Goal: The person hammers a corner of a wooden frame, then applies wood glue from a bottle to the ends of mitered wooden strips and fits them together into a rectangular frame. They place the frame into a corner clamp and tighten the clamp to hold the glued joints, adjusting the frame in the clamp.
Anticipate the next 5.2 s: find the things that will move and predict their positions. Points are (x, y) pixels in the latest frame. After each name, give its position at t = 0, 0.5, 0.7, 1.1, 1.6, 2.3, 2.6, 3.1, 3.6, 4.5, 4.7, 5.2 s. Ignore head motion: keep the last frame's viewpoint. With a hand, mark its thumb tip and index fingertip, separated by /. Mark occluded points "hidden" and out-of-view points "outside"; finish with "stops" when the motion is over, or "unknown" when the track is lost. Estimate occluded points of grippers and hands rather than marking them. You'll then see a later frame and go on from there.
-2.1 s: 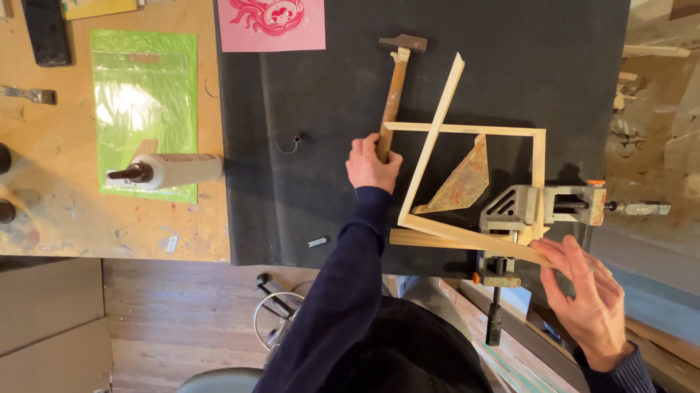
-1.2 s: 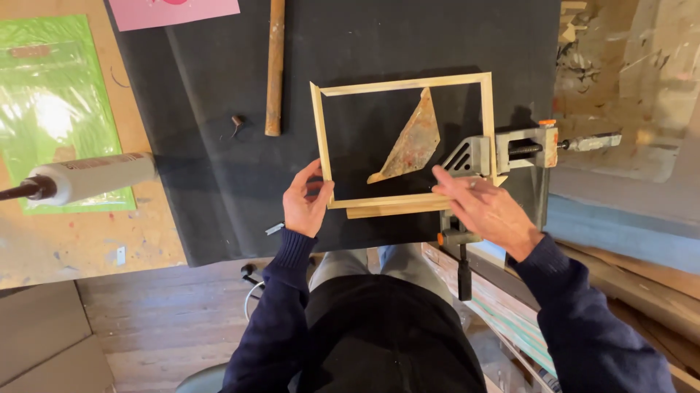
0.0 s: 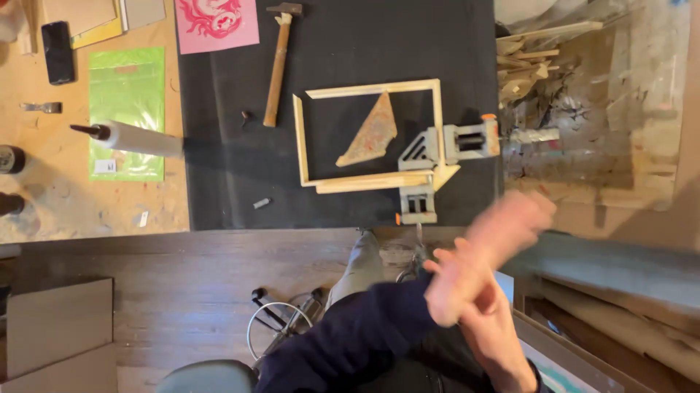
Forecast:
paint-stained triangular board: (373, 134) (373, 134) (373, 134) (368, 125) (397, 130) (413, 137) (412, 135) (418, 133) (407, 145) (406, 153) (405, 153) (402, 142)
thick mitered wooden strip: (377, 186) (377, 186) (377, 186) (377, 186) (377, 186) (377, 186) (377, 186) (377, 186) (379, 193) (385, 193) (384, 192) (394, 179)
left hand: (448, 251)/(502, 199) (499, 296)/(511, 219) (414, 200)/(425, 164) (351, 131)/(341, 114) (382, 137)/(382, 115) (402, 138)/(403, 115) (399, 137)/(400, 117) (392, 156)/(384, 123) (355, 190)/(367, 166) (356, 194)/(368, 170) (356, 193)/(366, 167) (379, 184)/(393, 165)
right hand: (464, 295)/(459, 249) (539, 316)/(534, 269) (481, 291)/(470, 262) (438, 106)/(446, 96) (426, 101)/(434, 84) (427, 95)/(432, 74) (426, 96)/(432, 73) (433, 108)/(426, 86) (423, 147)/(397, 124) (417, 152)/(397, 144) (414, 155)/(396, 137) (409, 144)/(397, 122)

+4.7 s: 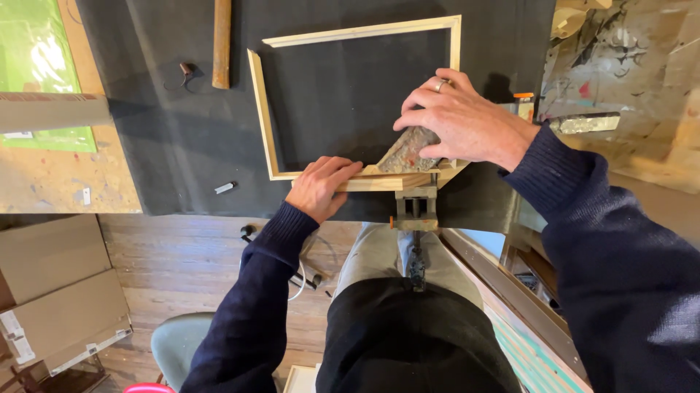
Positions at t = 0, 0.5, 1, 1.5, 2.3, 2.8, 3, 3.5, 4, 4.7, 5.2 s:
L-shaped wooden frame half: (273, 176) (257, 166) stops
paint-stained triangular board: (411, 150) (409, 140) (424, 126) (415, 138) (410, 135) (411, 139) (413, 138) (423, 120) (423, 104) (420, 103) (420, 99)
thick mitered wooden strip: (381, 183) (395, 176) (417, 172) (406, 184) (406, 182) (407, 185) (409, 182) (354, 172) (354, 165) (350, 164) (348, 164)
gray metal corner clamp: (417, 205) (417, 205) (417, 205) (451, 137) (451, 136) (451, 139) (451, 135) (454, 125) (454, 125) (454, 125) (443, 133)
left hand: (342, 194)/(357, 165) (369, 196)/(391, 175) (401, 191)/(406, 178) (400, 195)/(399, 184) (400, 196)/(397, 185) (399, 194)/(396, 184) (400, 196)/(397, 185) (420, 193)/(429, 166) (423, 179)/(438, 145) stops
right hand: (422, 159)/(402, 131) (416, 148)/(405, 114) (428, 253)/(450, 231) (413, 270)/(400, 265) (409, 267)/(405, 264) (405, 269)/(397, 266) (407, 269)/(397, 271) (478, 164)/(474, 152) (466, 23)/outside (494, 84)/(498, 10) (550, 119)/(548, 105)

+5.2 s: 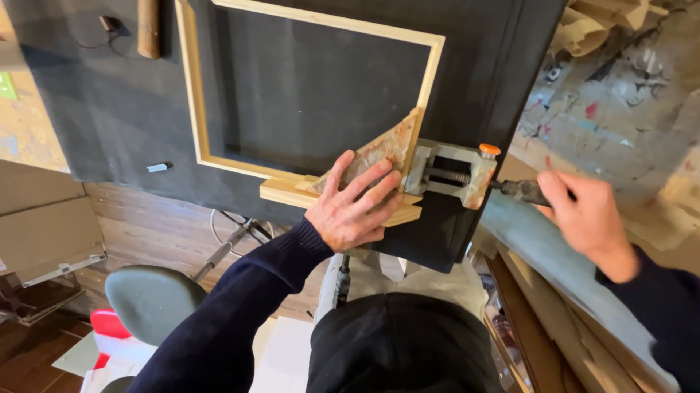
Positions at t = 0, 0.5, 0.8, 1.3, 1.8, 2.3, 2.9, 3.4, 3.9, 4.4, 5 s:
L-shaped wooden frame half: (203, 158) (203, 158) (203, 158) (203, 158) (203, 158) (203, 158) (203, 158) (203, 158) (203, 158) (203, 158) (142, 156)
paint-stained triangular board: (386, 148) (380, 152) (380, 153) (380, 152) (379, 154) (379, 153) (375, 151) (363, 176) (338, 159) (326, 206) (326, 206)
thick mitered wooden strip: (301, 195) (298, 198) (299, 205) (298, 203) (298, 205) (297, 207) (292, 201) (370, 244) (346, 227) (306, 238) (286, 232)
gray metal corner clamp: (420, 169) (422, 169) (420, 168) (421, 165) (416, 170) (415, 169) (410, 167) (400, 185) (374, 168) (368, 206) (368, 206)
left hand: (379, 225)/(398, 194) (379, 225)/(395, 198) (380, 224)/(395, 195) (378, 226)/(393, 197) (377, 228)/(391, 198) (374, 228)/(389, 198) (368, 233)/(382, 205) (346, 248)/(367, 219) (332, 234)/(350, 208) (267, 220)/(286, 188) (239, 211)/(258, 203)
right hand: (536, 191)/(537, 175) (543, 192)/(540, 183) (540, 186)/(550, 180) (531, 190)/(537, 173) (515, 202)/(524, 176) (507, 186)/(515, 182) (488, 202)/(506, 184) (337, 290)/(310, 295) (306, 283)/(321, 283) (293, 245)/(362, 242) (297, 253)/(340, 243)

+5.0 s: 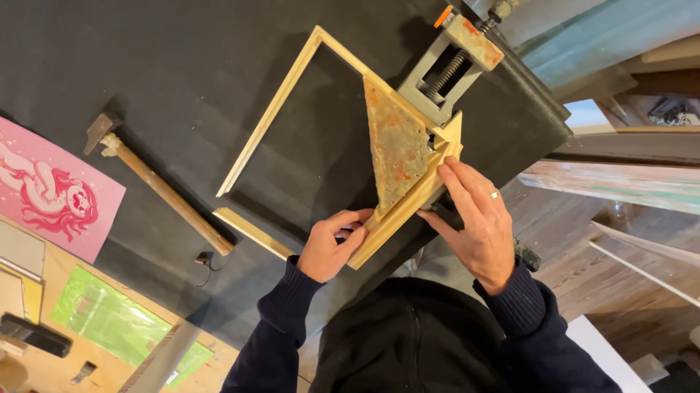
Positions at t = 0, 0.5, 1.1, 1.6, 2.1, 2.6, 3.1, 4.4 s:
L-shaped wooden frame half: (289, 255) (294, 249) (296, 253) (297, 264) (291, 274) (293, 278) (294, 281) (295, 252)
thick mitered wooden strip: (405, 209) (400, 210) (399, 213) (401, 221) (396, 239) (412, 240) (405, 238) (405, 215)
left hand: (363, 229)/(372, 213) (368, 221)/(372, 204) (368, 223)/(371, 209) (366, 235)/(367, 215) (363, 255)/(364, 234) (364, 259)/(364, 236) (364, 255)/(365, 234) (367, 227)/(369, 210)
right hand: (426, 212)/(445, 165) (424, 211)/(438, 167) (423, 212)/(437, 169) (446, 162)/(474, 142) (493, 184)/(507, 161) (475, 205)/(498, 171) (466, 211)/(479, 167) (518, 188)/(521, 176)

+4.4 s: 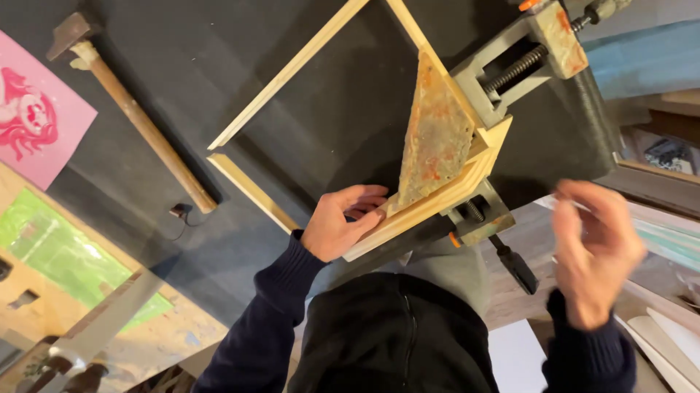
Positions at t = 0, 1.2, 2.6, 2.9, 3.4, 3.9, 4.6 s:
L-shaped wooden frame half: (293, 228) (296, 231) (305, 241) (299, 244) (303, 258) (326, 282) (451, 371)
thick mitered wooden strip: (424, 210) (420, 210) (417, 210) (418, 212) (407, 218) (395, 219) (459, 265)
gray metal corner clamp: (479, 96) (479, 96) (472, 95) (472, 100) (467, 109) (453, 109) (498, 145)
left hand: (381, 215)/(384, 195) (379, 212)/(383, 194) (379, 216)/(382, 199) (379, 218)/(384, 199) (371, 226)/(374, 204) (363, 238)/(364, 213) (414, 276)/(421, 257)
right hand: (560, 208)/(567, 196) (491, 169)/(519, 142) (510, 269)/(517, 251) (519, 264)/(501, 264) (494, 274)/(504, 257) (494, 275)/(517, 279) (540, 315)/(561, 314)

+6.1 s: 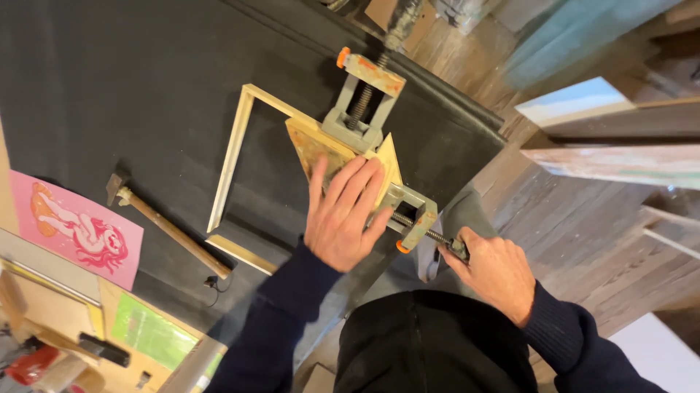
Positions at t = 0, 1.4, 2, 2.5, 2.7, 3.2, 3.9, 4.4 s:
L-shaped wooden frame half: (271, 270) (257, 234) (261, 239) (261, 231) (264, 230) (258, 251) (251, 265) (282, 250)
thick mitered wooden strip: (383, 180) (353, 201) (353, 205) (358, 199) (363, 197) (348, 214) (342, 229) (347, 195)
gray metal corner clamp: (352, 131) (353, 109) (347, 113) (357, 103) (357, 98) (333, 121) (330, 137) (345, 98)
left hand: (384, 209)/(376, 171) (320, 218)/(327, 198) (321, 224)/(327, 204) (322, 212)/(329, 195) (326, 211)/(334, 193) (318, 235)/(323, 213) (313, 250)/(317, 227) (333, 253)/(326, 243)
right hand: (441, 249)/(468, 252) (430, 230)/(442, 214) (431, 233)/(443, 216) (427, 227)/(435, 202) (438, 224)/(447, 198) (443, 235)/(441, 215) (454, 245)/(437, 267) (464, 193)/(463, 170)

